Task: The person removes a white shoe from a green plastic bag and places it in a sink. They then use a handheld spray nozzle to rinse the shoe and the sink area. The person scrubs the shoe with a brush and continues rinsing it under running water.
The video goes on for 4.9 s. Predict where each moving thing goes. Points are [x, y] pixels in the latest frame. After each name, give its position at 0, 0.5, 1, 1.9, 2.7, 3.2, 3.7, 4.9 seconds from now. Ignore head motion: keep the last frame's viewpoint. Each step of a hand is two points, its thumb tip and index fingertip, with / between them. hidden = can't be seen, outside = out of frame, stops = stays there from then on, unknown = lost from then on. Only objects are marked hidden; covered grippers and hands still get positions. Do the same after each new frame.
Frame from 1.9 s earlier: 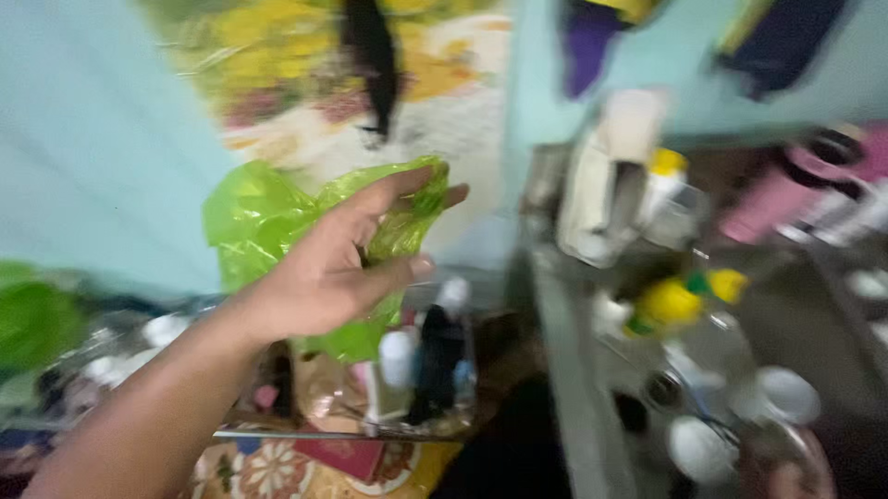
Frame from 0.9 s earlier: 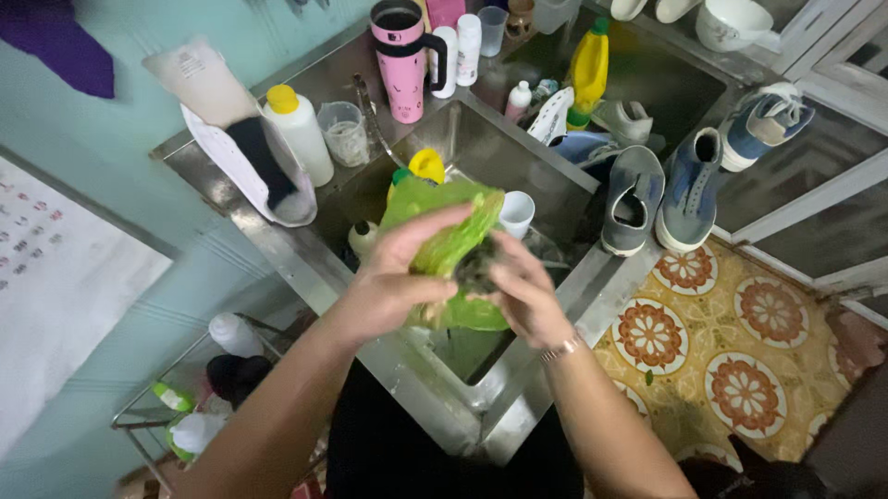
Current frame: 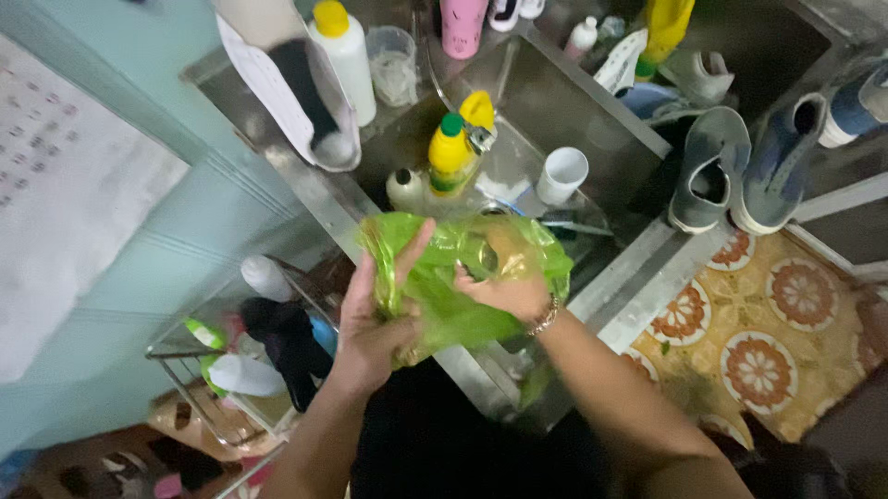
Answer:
green plastic bag: [455, 284] [467, 293] [477, 289] [469, 280] [453, 257] [444, 260] [449, 254] [430, 255]
round metal sink strainer: [480, 255] [487, 283] [472, 282] [484, 298] [478, 284] [474, 293] [469, 281] [440, 281]
left hand: [423, 322]/[386, 222] [461, 288]/[401, 221] [467, 284]/[429, 225] [481, 311]/[442, 240] [462, 307]/[417, 232] [466, 317]/[422, 231] [479, 316]/[436, 227] [435, 310]/[369, 230]
right hand: [455, 269]/[464, 233] [459, 302]/[473, 251] [494, 272]/[484, 274] [498, 319]/[490, 308] [488, 318]/[463, 295] [489, 311]/[470, 298] [487, 314]/[481, 287] [473, 293]/[478, 269]

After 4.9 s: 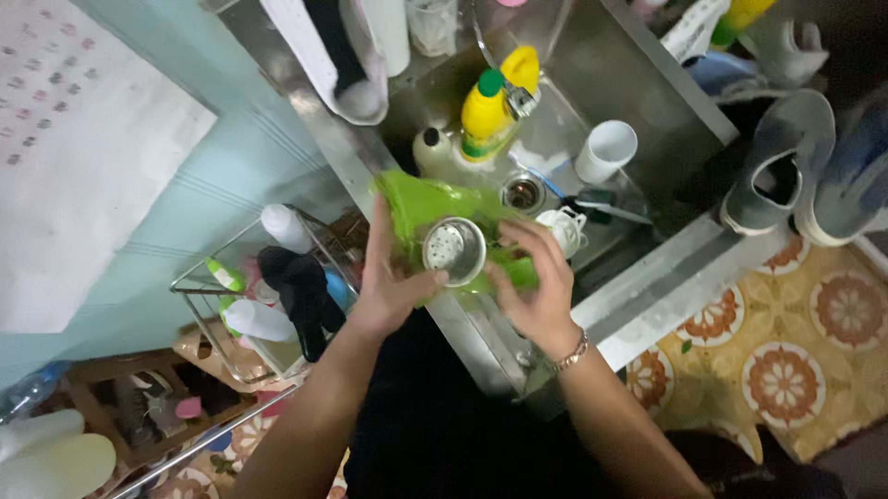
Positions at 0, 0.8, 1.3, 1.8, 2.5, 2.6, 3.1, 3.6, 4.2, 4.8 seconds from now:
green plastic bag: [451, 225] [249, 102] outside outside hidden hidden hidden hidden hidden hidden
round metal sink strainer: [454, 251] hidden hidden [561, 217] [552, 168] [549, 163] [473, 205] [460, 214] [443, 208] [468, 205]
left hand: [445, 280]/[387, 191] outside unknown

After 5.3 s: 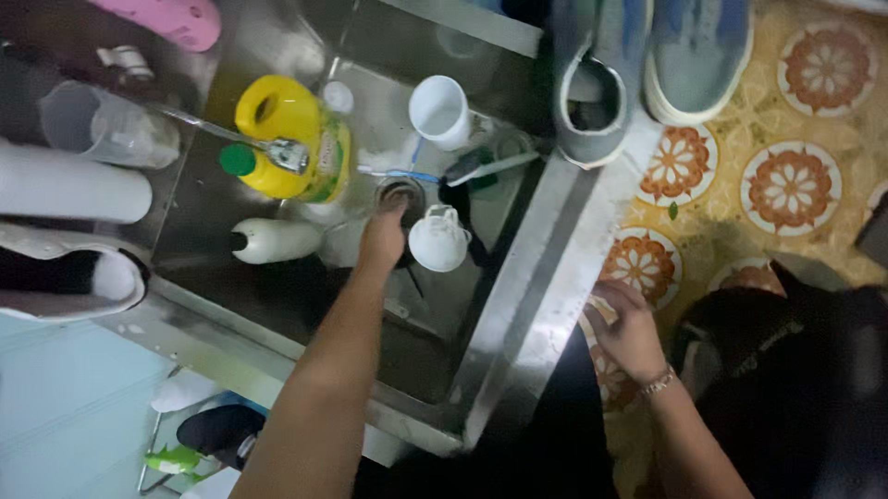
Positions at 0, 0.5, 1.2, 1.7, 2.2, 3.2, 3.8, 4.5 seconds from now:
round metal sink strainer: [400, 201] [383, 183] stops
black spray nozzle: hidden hidden hidden hidden hidden [443, 324] [459, 330] [425, 345]
left hand: [396, 217]/[402, 197] [389, 212]/[390, 187] [316, 320]/[312, 305] [365, 352]/[352, 329] [369, 351]/[361, 327] [315, 283]/[311, 265] [329, 260]/[320, 242] [341, 218]/[364, 201]
right hand: [586, 310]/[591, 290] [605, 267]/[607, 261] [691, 288]/[694, 285] [513, 264]/[519, 245] [481, 246]/[481, 234] [447, 350]/[439, 327] [459, 365]/[454, 322] [432, 369]/[431, 343]

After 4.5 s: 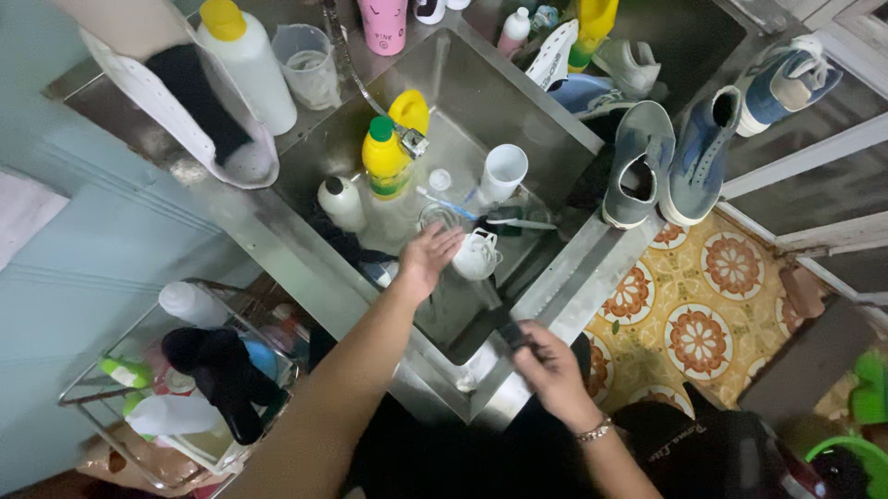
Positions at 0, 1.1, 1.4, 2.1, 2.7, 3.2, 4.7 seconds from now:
black spray nozzle: [511, 333] [559, 327] [568, 332] [523, 330] [542, 314] [551, 312] [569, 311]
black scrub brush: [422, 257] [422, 257] [422, 257] [422, 257] [415, 242] [429, 216] [429, 216]
small clear plastic cup: hidden hidden [407, 277] [407, 277] hidden hidden [223, 203]
left hand: [429, 228]/[448, 223] [384, 227]/[389, 214] [349, 212]/[352, 199] [364, 209]/[367, 206] [433, 270]/[426, 264] [437, 248]/[423, 242] [272, 239]/[221, 204]
right hand: [517, 350]/[511, 335] [576, 343]/[538, 335] [585, 345]/[544, 340] [535, 327]/[516, 344] [552, 312]/[532, 328] [566, 317]/[547, 332] [578, 318]/[557, 323]

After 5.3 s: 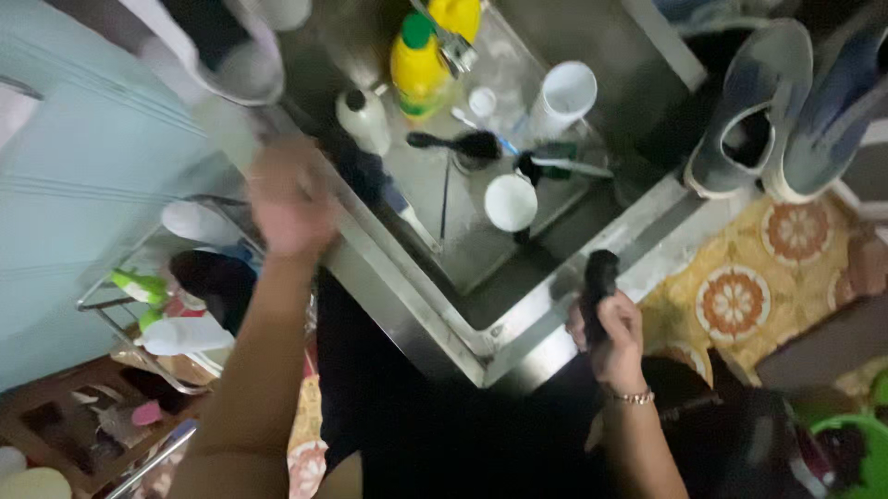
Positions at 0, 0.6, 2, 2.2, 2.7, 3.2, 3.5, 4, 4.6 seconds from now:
black spray nozzle: [599, 288] [562, 292] [634, 255] [637, 254] [641, 250] [633, 251] [649, 259] [518, 285] [549, 255]
small white bowl with laces: [511, 202] [509, 200] hidden [492, 251] stops
green and yellow sponge: [554, 159] [554, 159] [554, 159] [554, 159] [493, 166] [489, 261] stops
small clear plastic cup: hidden hidden hidden hidden [463, 152] [451, 182] [400, 169] [505, 215] [507, 198]
left hand: [321, 167]/[311, 151] [490, 195]/[489, 176] [554, 173]/[563, 154] [542, 171]/[547, 157] [480, 155]/[475, 145] [465, 192]/[445, 167] [403, 165]/[402, 139] [497, 189]/[505, 182] [495, 179]/[503, 187]
right hand: [611, 299]/[584, 302] [568, 300]/[556, 311] [643, 267]/[610, 272] [644, 268]/[611, 271] [646, 260]/[619, 274] [642, 262]/[614, 271] [650, 269]/[622, 279] [515, 301]/[523, 295] [552, 264]/[548, 278]

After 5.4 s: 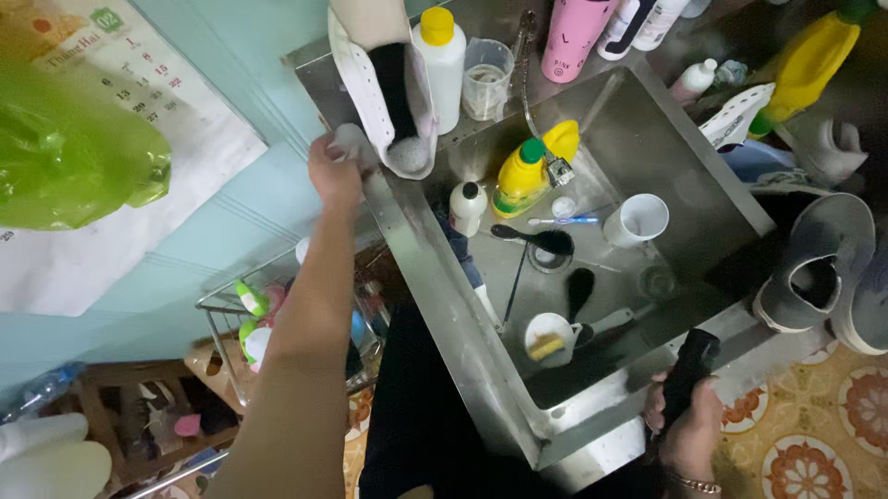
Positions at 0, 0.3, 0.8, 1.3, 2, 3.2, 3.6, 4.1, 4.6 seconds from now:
tall white plastic cup: [635, 222] [635, 222] [635, 222] [596, 186] [575, 221] [601, 262] [551, 252] [568, 224] [584, 265]
left hand: [351, 150]/[325, 130] [356, 142]/[324, 127] [612, 261]/[630, 233] [592, 223]/[597, 206] [557, 253]/[563, 251] [580, 283]/[586, 285] [532, 231]/[530, 235] [544, 208]/[549, 220] [570, 288]/[571, 283]
right hand: [716, 382]/[660, 377] [713, 382]/[658, 379] [702, 388]/[669, 389] [704, 385]/[668, 383] [700, 383]/[663, 383] [698, 377]/[659, 378] [703, 377]/[662, 375] [719, 379]/[667, 374] [699, 376]/[661, 381]

